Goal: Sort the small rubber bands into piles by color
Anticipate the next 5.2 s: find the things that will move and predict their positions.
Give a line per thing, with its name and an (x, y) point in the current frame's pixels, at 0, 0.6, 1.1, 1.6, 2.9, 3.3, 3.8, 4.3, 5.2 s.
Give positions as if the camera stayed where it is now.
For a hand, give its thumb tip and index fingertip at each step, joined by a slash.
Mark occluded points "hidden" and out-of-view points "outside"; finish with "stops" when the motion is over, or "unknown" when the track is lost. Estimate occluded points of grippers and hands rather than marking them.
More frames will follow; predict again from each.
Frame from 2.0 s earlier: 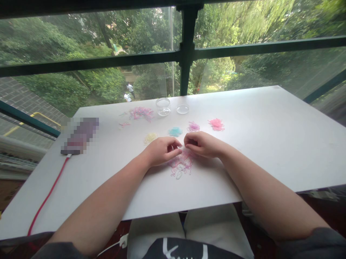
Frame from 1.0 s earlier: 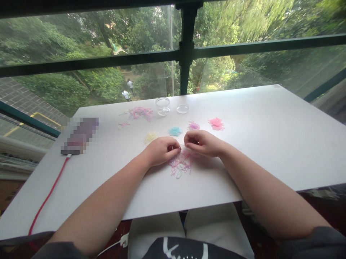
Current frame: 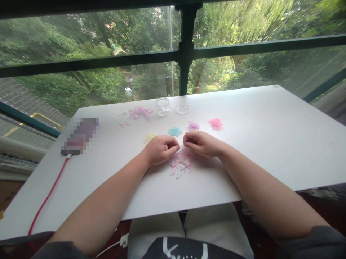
small yellow rubber band: hidden hidden hidden (179, 149) (180, 148) (180, 146) (152, 132) (149, 133) hidden
left hand: (178, 148)/(178, 150) (177, 149)/(177, 152) (177, 149)/(177, 152) (177, 150)/(177, 152) (177, 148)/(179, 150) (177, 147)/(179, 147) (151, 133)/(152, 134) (145, 134)/(149, 134) (160, 150)/(162, 150)
right hand: (188, 146)/(188, 148) (187, 151)/(186, 149) (187, 147)/(186, 149) (189, 148)/(188, 149) (190, 148)/(189, 149) (190, 149)/(188, 149) (189, 149)/(189, 149) (188, 148)/(189, 149) (195, 152)/(190, 152)

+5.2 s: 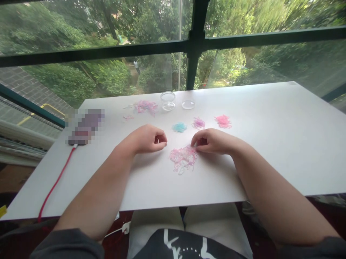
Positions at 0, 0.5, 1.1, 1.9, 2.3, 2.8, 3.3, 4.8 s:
left hand: (164, 145)/(165, 145) (171, 153)/(172, 154) (171, 150)/(172, 152) (173, 147)/(173, 149) (174, 148)/(174, 148) (176, 146)/(178, 145) (176, 147)/(180, 146) (177, 145)/(177, 144)
right hand: (199, 149)/(194, 148) (197, 144)/(195, 145) (197, 146)/(194, 147) (192, 146)/(190, 147) stops

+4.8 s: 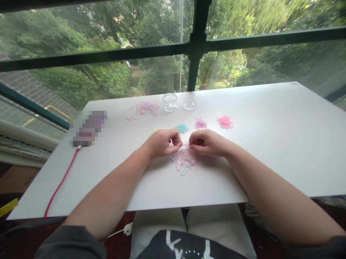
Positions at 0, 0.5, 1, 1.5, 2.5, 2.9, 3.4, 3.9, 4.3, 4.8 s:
small pink rubber band: (185, 145) (186, 145) (191, 141) (230, 122) hidden hidden hidden hidden hidden hidden
right hand: (195, 147)/(193, 148) (193, 146)/(192, 147) (197, 144)/(195, 145) (234, 124)/(230, 123) (202, 147)/(198, 146) (202, 143)/(198, 145) (203, 149)/(201, 150) (201, 144)/(203, 145) (198, 141)/(206, 145) (198, 141)/(203, 144)

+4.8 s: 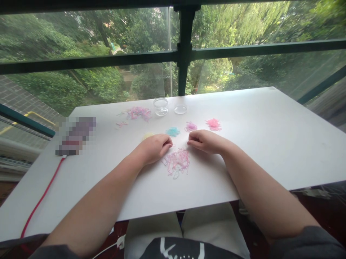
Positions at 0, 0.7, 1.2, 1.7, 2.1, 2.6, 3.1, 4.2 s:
small purple rubber band: (171, 146) (173, 146) (177, 147) stops
left hand: (169, 146)/(170, 147) (171, 147)/(175, 142) (175, 146)/(176, 146) (176, 144)/(179, 143) (175, 143)/(175, 145) (174, 145)/(174, 148) (170, 144)/(171, 147) (173, 146)/(173, 147)
right hand: (189, 144)/(195, 146) (190, 150)/(188, 148) (181, 152)/(181, 149) (180, 145)/(182, 150) (183, 147)/(181, 145) (183, 145)/(183, 148) (188, 143)/(189, 146) (182, 146)/(183, 147)

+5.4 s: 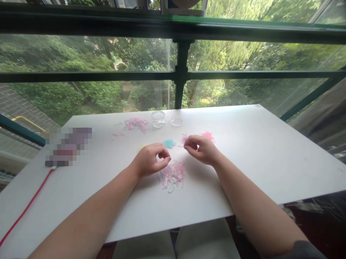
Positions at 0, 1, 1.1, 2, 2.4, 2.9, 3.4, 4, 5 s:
small purple rubber band: (182, 147) (186, 140) (186, 140) hidden hidden hidden hidden hidden hidden
left hand: (168, 158)/(167, 160) (168, 160)/(170, 161) (169, 162)/(171, 160) (173, 166)/(173, 161) (173, 163)/(173, 163) (171, 161)/(172, 163) stops
right hand: (187, 148)/(187, 150) (191, 151)/(187, 151) (190, 158)/(183, 157) (181, 158)/(180, 159) (177, 160)/(180, 160) (178, 159)/(177, 159) (178, 161)/(175, 156) (176, 161)/(175, 160) (179, 161)/(178, 160)

